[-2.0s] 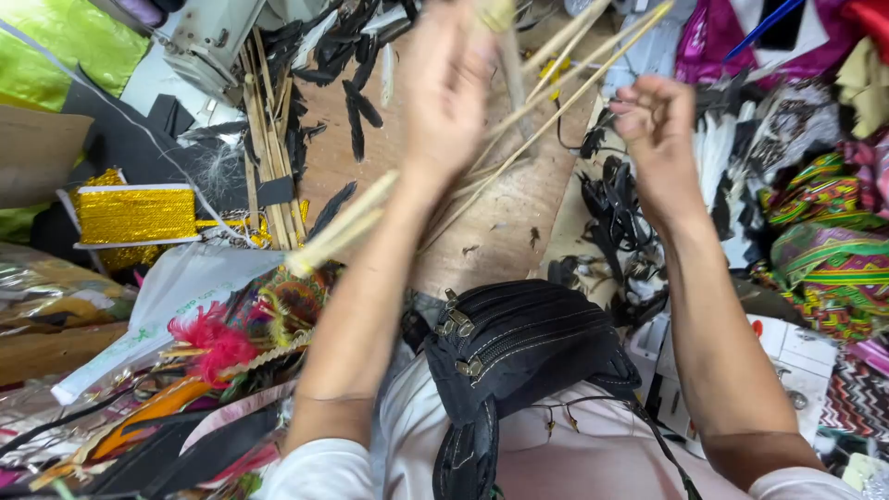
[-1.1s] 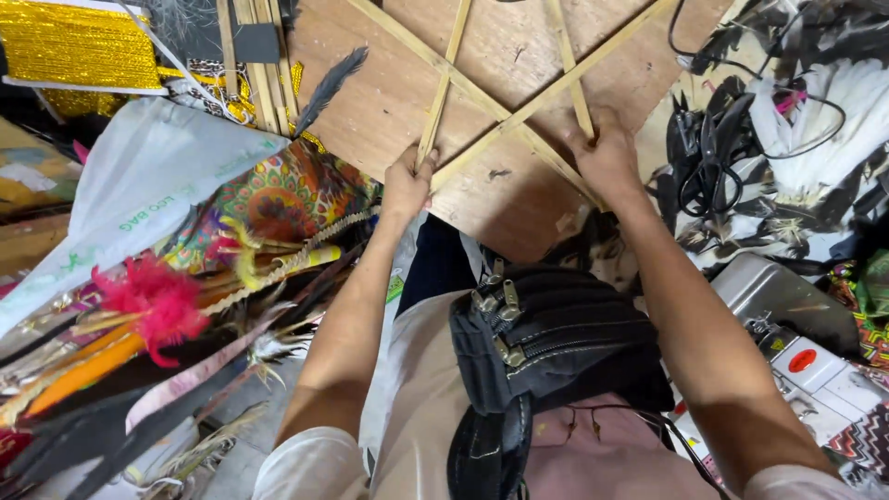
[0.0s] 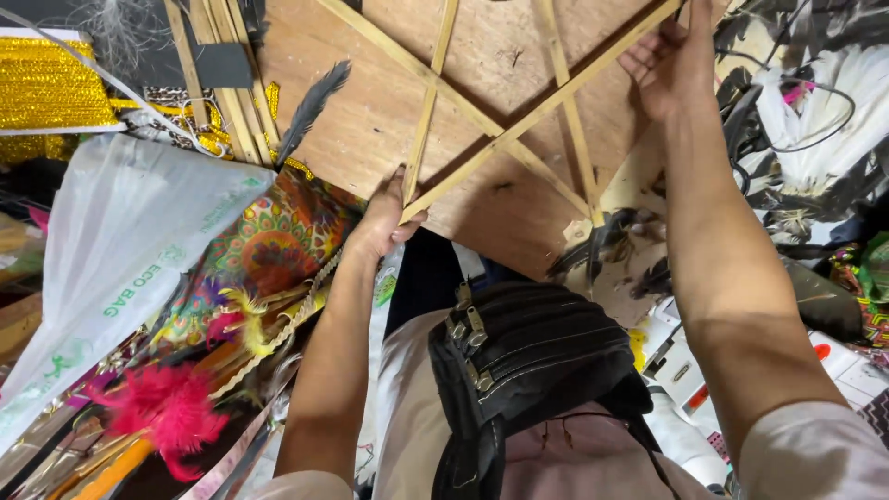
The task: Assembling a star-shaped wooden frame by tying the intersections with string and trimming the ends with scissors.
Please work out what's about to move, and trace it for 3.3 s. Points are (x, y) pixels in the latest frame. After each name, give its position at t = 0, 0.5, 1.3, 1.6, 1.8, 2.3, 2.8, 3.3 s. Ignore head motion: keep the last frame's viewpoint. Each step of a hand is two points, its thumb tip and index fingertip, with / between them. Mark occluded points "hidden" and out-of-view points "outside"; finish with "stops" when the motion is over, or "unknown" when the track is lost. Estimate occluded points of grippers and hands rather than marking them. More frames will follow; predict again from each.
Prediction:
star-shaped wooden frame: (497, 49) (492, 74) (491, 11) stops
tangled bundle of white string: (118, 28) (114, 12) outside outside outside (681, 121) (568, 117) (645, 147)
left hand: (398, 169)/(412, 194) (379, 165)/(401, 187) (151, 13)/(111, 13) outside (437, 36)/(455, 10) (547, 133)/(525, 79) (490, 65)/(524, 71) (346, 80)/(345, 45)
right hand: outside/(660, 23) outside/(675, 2) (651, 89)/(621, 102) (627, 124)/(630, 124) (593, 81)/(565, 79) (671, 74)/(590, 27) (742, 59)/(764, 24) (601, 106)/(589, 103)

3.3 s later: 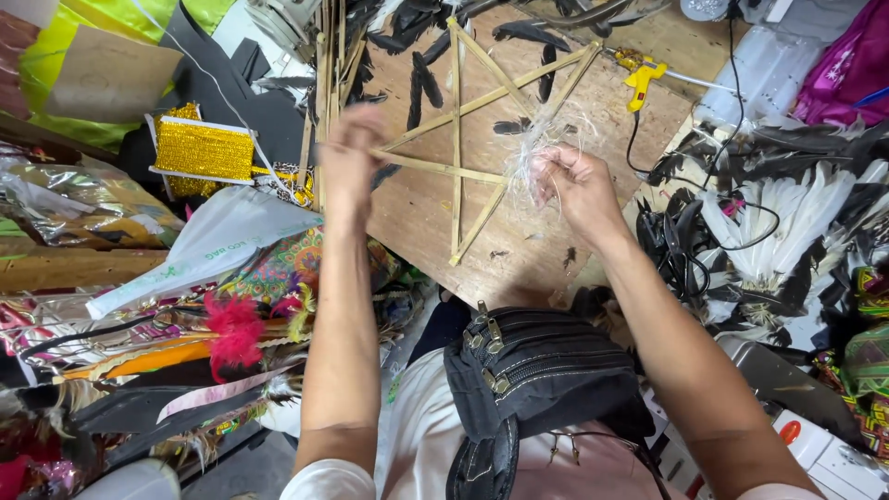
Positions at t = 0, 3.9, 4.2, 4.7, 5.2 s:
tangled bundle of white string: (535, 160) (439, 167) (439, 172) (366, 234) (403, 271)
left hand: (387, 127)/(391, 114) (348, 116)/(357, 72) (602, 248)/(622, 129) (416, 196)/(413, 196) (418, 200)/(423, 216)

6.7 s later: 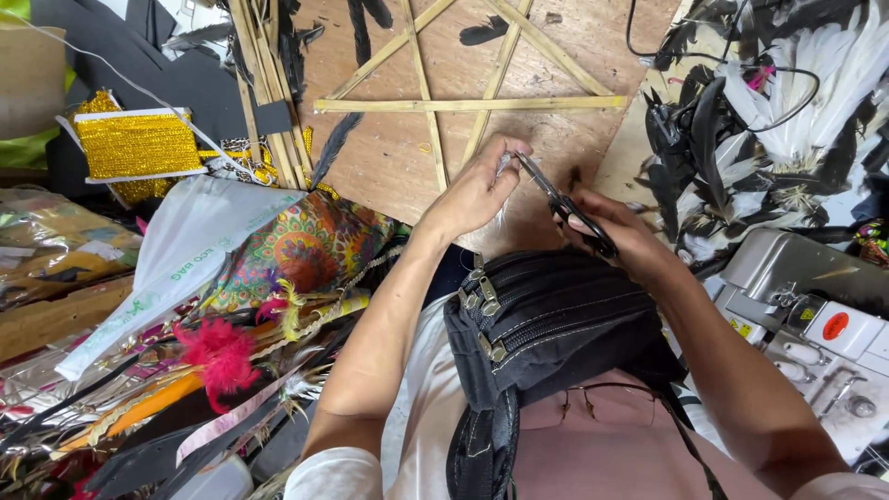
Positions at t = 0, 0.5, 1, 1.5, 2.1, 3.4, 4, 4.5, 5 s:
tangled bundle of white string: (503, 174) (507, 183) (507, 193) (508, 199) (468, 172) (487, 173) (490, 183) (464, 194) (382, 130)
black-handled scissors: (563, 206) (568, 206) (571, 213) (566, 210) (652, 211) (687, 93) (695, 108) (655, 144) (610, 156)
left hand: (515, 171)/(527, 149) (522, 170)/(540, 155) (522, 180)/(543, 162) (527, 183)/(548, 170) (478, 163)/(500, 127) (497, 179)/(509, 174) (512, 163)/(505, 176) (462, 164)/(474, 158) (340, 64)/(351, 66)
right hand: (568, 218)/(557, 220) (575, 218)/(568, 222) (576, 224)/(568, 227) (571, 227)/(568, 230) (645, 220)/(660, 229) (640, 112)/(658, 117) (640, 134)/(660, 137) (643, 160)/(649, 157) (841, 114)/(826, 104)

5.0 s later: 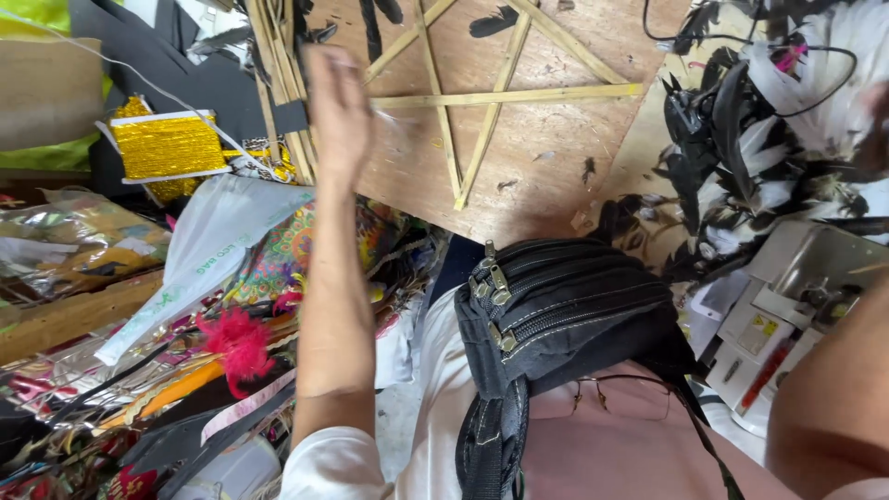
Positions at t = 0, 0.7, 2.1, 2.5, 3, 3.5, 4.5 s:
tangled bundle of white string: (386, 128) hidden (249, 126) stops
black-handled scissors: (618, 149) (541, 171) (757, 162) stops
single strand of thin white string: hidden hidden hidden (491, 152) (614, 86) (610, 116) (604, 169)
left hand: (344, 65)/(355, 65) (495, 120)/(497, 124) (431, 101)/(445, 93) (484, 152)/(482, 150) (429, 69)/(428, 73) (299, 63)/(317, 61) (606, 164)/(606, 167)
right hand: (872, 99)/(857, 87) (538, 190)/(545, 189) (624, 161)/(613, 146) (507, 160)/(503, 156) (830, 111)/(821, 105) outside (616, 179)/(655, 105)

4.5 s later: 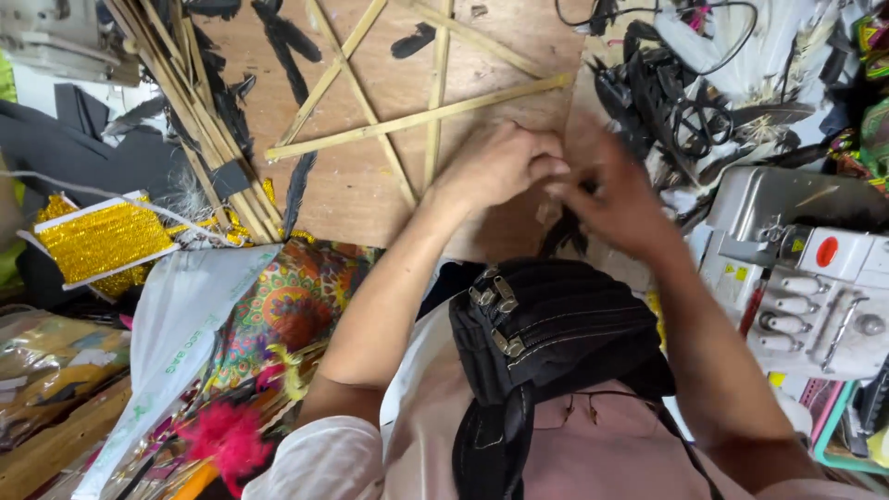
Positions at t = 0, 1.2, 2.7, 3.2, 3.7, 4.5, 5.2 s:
star-shaped wooden frame: (392, 86) (400, 95) (419, 157) (424, 149) (426, 145) (418, 155) (431, 156)
single strand of thin white string: (556, 169) hidden (603, 176) (601, 181) (641, 166) (638, 147) (609, 194)
left hand: (556, 166)/(557, 168) (538, 116)/(521, 92) (584, 150)/(586, 137) (594, 183)/(583, 200) (593, 163)/(568, 182) (601, 174)/(579, 180) (632, 162)/(626, 176)
right hand: (569, 176)/(587, 99) (626, 92)/(613, 95) (622, 216)/(613, 211) (614, 208)/(615, 206) (670, 157)/(652, 159) (641, 136)/(619, 134) (614, 202)/(590, 221)

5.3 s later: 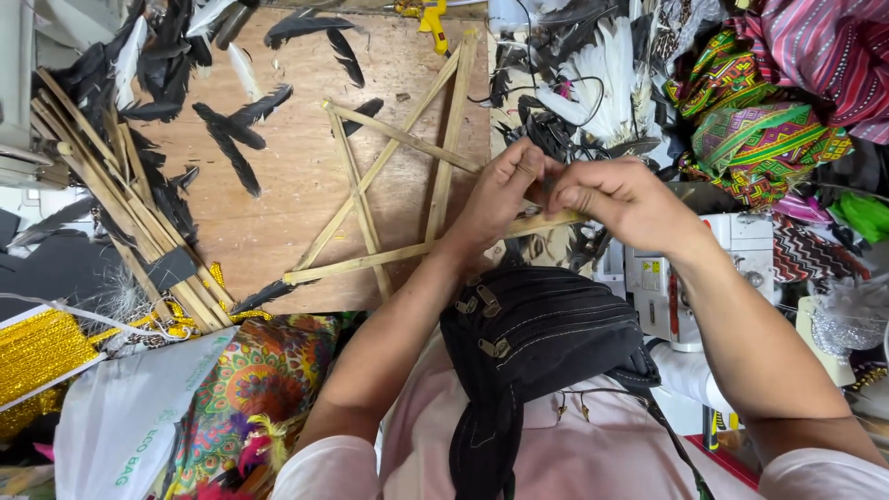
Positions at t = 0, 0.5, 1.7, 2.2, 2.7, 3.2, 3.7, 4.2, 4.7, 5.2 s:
star-shaped wooden frame: (403, 183) (386, 190) (371, 192) (366, 183) (350, 189) (358, 190) (353, 174) (354, 160) (363, 158) (382, 158)
single strand of thin white string: (547, 192) (551, 159) (549, 221) (565, 182) (535, 175) (536, 169) (539, 155) (508, 182) (516, 187) (550, 163)
left hand: (537, 151)/(544, 176) (533, 142)/(526, 170) (472, 243)/(470, 236) (485, 227)/(461, 211) (443, 240)/(450, 228) (444, 240)/(448, 223) (476, 217)/(451, 197) (466, 189)/(451, 175) (479, 181)/(472, 163) (496, 172)/(508, 170)
right hand: (561, 189)/(552, 211) (553, 120)/(549, 135) (589, 208)/(580, 210) (605, 159)/(592, 172) (560, 138)/(547, 151) (559, 136)/(547, 148) (577, 118)/(564, 129) (529, 184)/(540, 193) (522, 216)/(530, 229) (558, 182)/(579, 197)

